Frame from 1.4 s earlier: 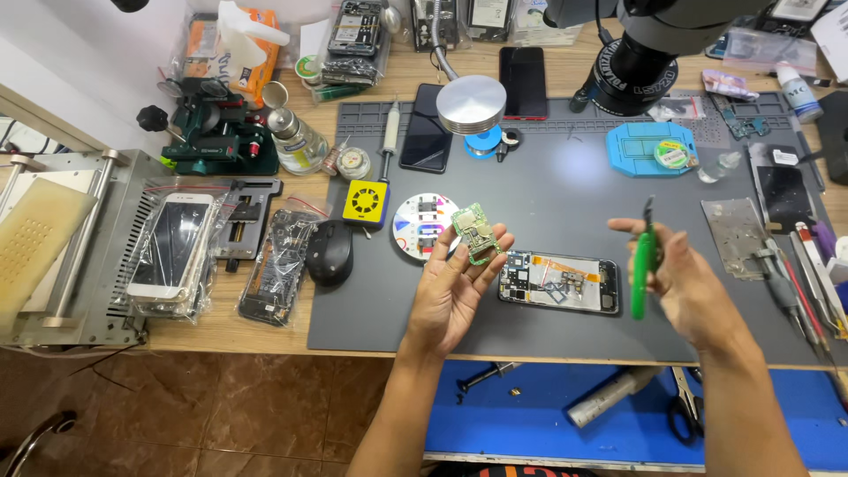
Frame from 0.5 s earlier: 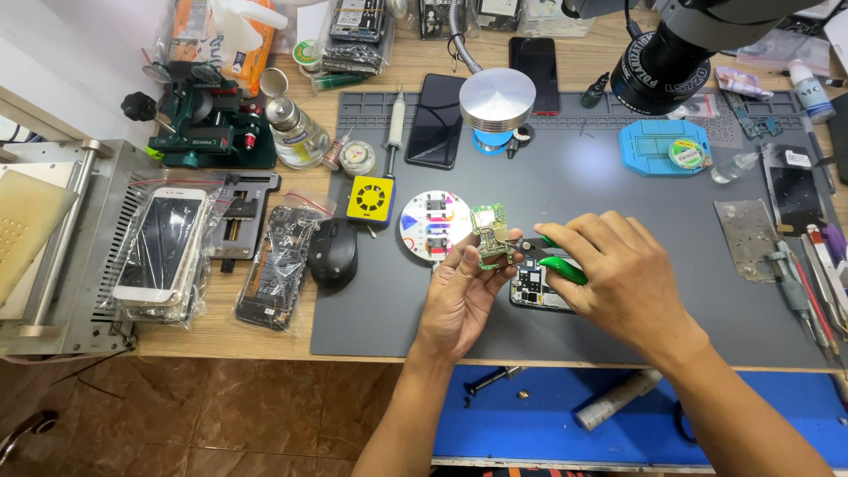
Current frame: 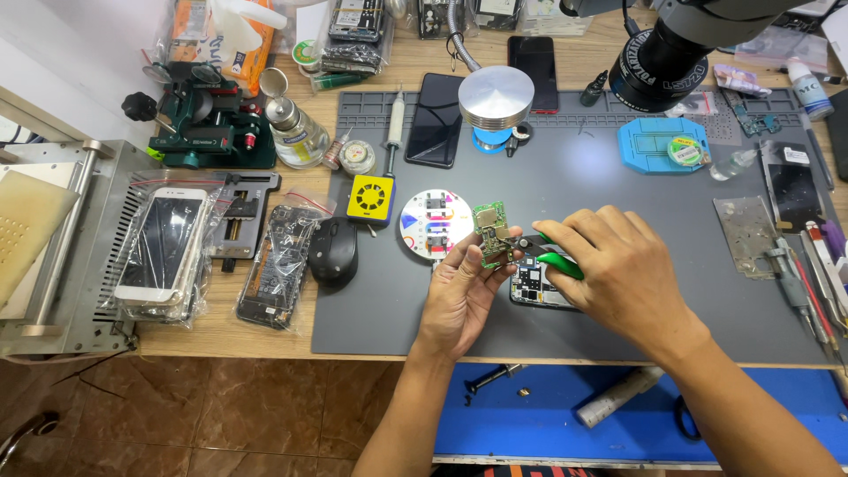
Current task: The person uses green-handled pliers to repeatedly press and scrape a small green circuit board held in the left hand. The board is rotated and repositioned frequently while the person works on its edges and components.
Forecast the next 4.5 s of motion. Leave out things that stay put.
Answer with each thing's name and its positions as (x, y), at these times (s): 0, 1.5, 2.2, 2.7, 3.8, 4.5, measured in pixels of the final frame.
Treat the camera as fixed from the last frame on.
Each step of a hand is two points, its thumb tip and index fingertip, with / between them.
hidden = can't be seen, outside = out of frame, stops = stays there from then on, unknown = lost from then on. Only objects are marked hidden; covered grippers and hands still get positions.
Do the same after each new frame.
small green circuit board: (493, 235) (501, 239) (501, 239) (504, 242) (516, 249) (512, 247)
green-handled pliers: (551, 254) (566, 258) (558, 256) (560, 257) (576, 259) (564, 259)
left hand: (475, 247)/(498, 222) (485, 248)/(509, 232) (486, 251)/(500, 224) (492, 253)/(505, 229) (500, 257)/(521, 237) (500, 255)/(513, 229)
right hand: (548, 266)/(544, 227) (561, 278)/(545, 233) (554, 257)/(545, 233) (557, 262)/(546, 239) (569, 278)/(548, 258) (555, 264)/(552, 240)

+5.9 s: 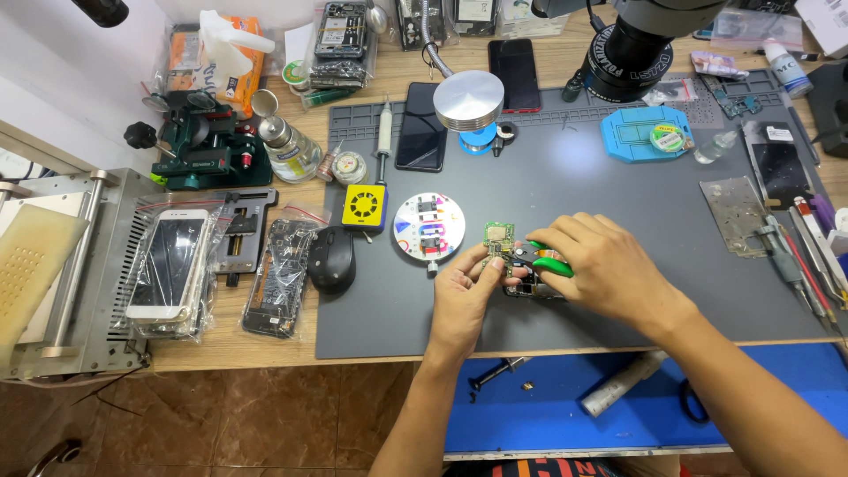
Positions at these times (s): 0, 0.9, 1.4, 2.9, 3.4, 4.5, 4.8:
small green circuit board: (501, 249) (489, 248) (477, 248) (450, 248) (482, 247) (494, 257) (494, 258)
green-handled pliers: (546, 258) (549, 257) (541, 257) (620, 220) (635, 238) (549, 264) (547, 264)
left hand: (501, 258)/(502, 234) (489, 256)/(493, 238) (489, 256)/(475, 237) (462, 248)/(457, 226) (488, 257)/(483, 219) (500, 271)/(493, 234) (502, 270)/(495, 234)
right hand: (539, 269)/(535, 242) (543, 271)/(536, 242) (536, 270)/(529, 235) (605, 222)/(626, 185) (618, 239)/(633, 213) (531, 270)/(538, 239) (530, 272)/(537, 239)

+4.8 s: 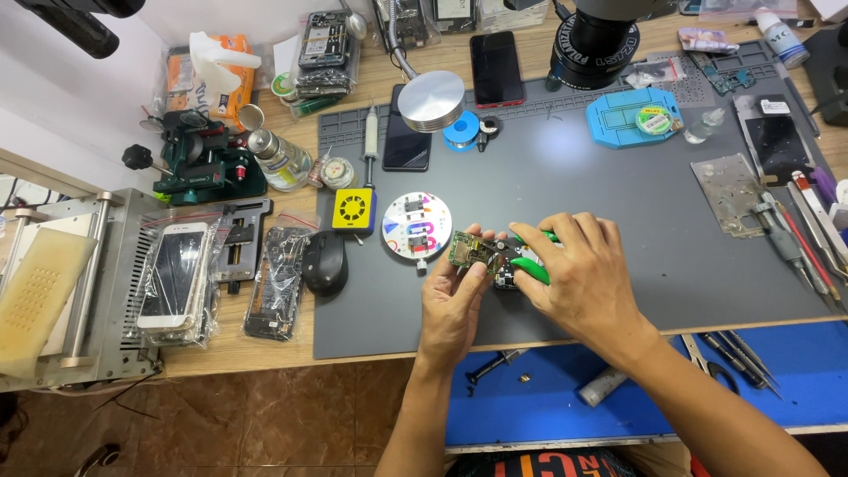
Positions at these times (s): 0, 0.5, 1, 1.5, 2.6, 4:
left hand: (485, 265)/(478, 229) (482, 264)/(479, 230) (480, 263)/(474, 231) (483, 266)/(487, 233) (486, 266)/(483, 231) (489, 270)/(493, 242)
right hand: (514, 264)/(519, 231) (514, 264)/(518, 237) (510, 264)/(515, 238) (546, 269)/(563, 273) (524, 260)/(525, 240) (524, 273)/(521, 241)

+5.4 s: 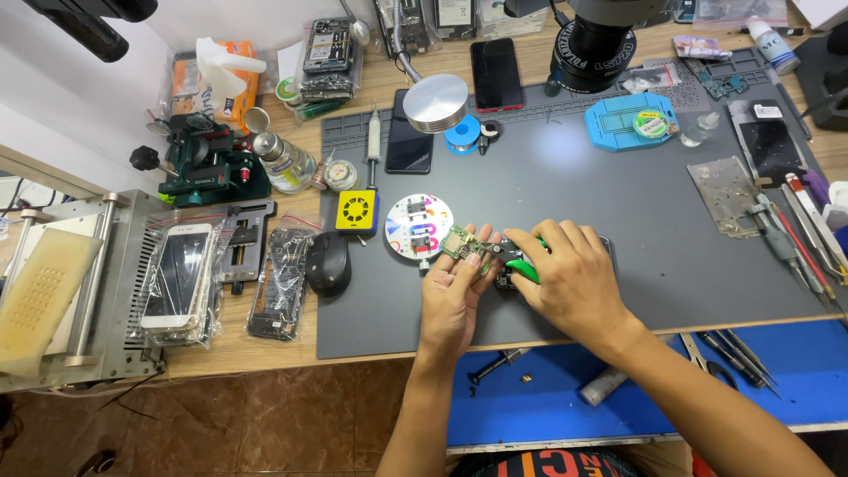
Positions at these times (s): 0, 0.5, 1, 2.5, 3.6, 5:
green-handled pliers: (525, 258) (518, 257) (522, 257) (544, 244) (539, 256) (548, 249)
right hand: (511, 268)/(512, 235) (503, 263)/(511, 238) (513, 271)/(509, 248) (536, 262)/(533, 259) (530, 268)/(525, 244) (537, 260)/(533, 239)

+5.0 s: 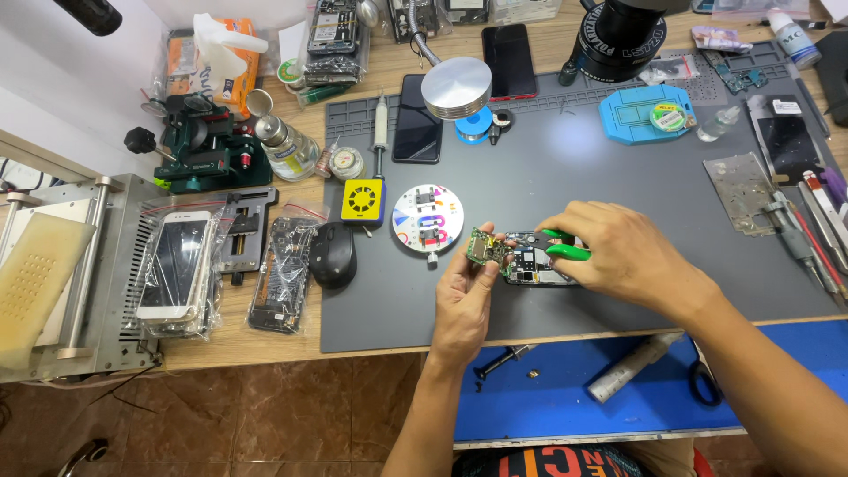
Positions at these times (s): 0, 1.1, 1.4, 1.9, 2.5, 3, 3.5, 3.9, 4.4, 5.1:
small green circuit board: (489, 249) (489, 256) (487, 256) (490, 256) (489, 249) (500, 253) (507, 256) (508, 257) (503, 256) (497, 256)
green-handled pliers: (562, 245) (545, 254) (544, 254) (548, 253) (572, 248) (570, 251) (568, 252) (565, 254) (562, 252) (557, 258)
left hand: (494, 263)/(488, 226) (498, 263)/(491, 228) (499, 264)/(490, 231) (501, 264)/(492, 232) (490, 263)/(465, 219) (501, 267)/(484, 223) (512, 271)/(494, 222) (515, 273)/(493, 221) (509, 270)/(490, 221) (505, 268)/(489, 224)
right hand: (550, 256)/(547, 235) (531, 261)/(535, 239) (532, 266)/(531, 243) (536, 261)/(529, 243) (555, 256)/(557, 227) (561, 261)/(553, 229) (560, 264)/(552, 234) (553, 267)/(557, 245) (546, 260)/(549, 235) (547, 272)/(547, 250)

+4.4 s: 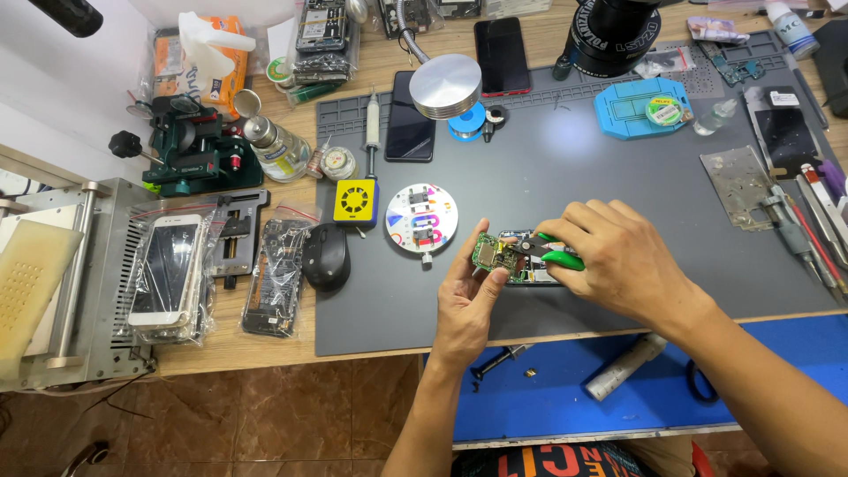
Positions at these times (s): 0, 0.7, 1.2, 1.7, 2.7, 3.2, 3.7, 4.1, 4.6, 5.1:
small green circuit board: (497, 256) (491, 256) (485, 256) (475, 255) (488, 255) (488, 253) (489, 254) (496, 270) (495, 273) (495, 277)
green-handled pliers: (556, 250) (552, 257) (564, 247) (559, 258) (539, 266) (535, 275) (541, 271) (553, 262) stops
left hand: (503, 270)/(483, 220) (499, 268)/(483, 223) (474, 261)/(490, 234) (480, 262)/(473, 242) (480, 263)/(472, 236) (488, 266)/(476, 243) (477, 260)/(482, 231) (474, 258)/(507, 243) (470, 256)/(514, 253) (467, 253)/(516, 256)
right hand: (541, 258)/(543, 234) (542, 271)/(542, 249) (556, 259)/(546, 237) (543, 268)/(536, 237) (515, 273)/(512, 240) (507, 282)/(510, 253) (516, 278)/(518, 246) (543, 270)/(529, 230) (538, 265)/(527, 236) (540, 268)/(529, 242)

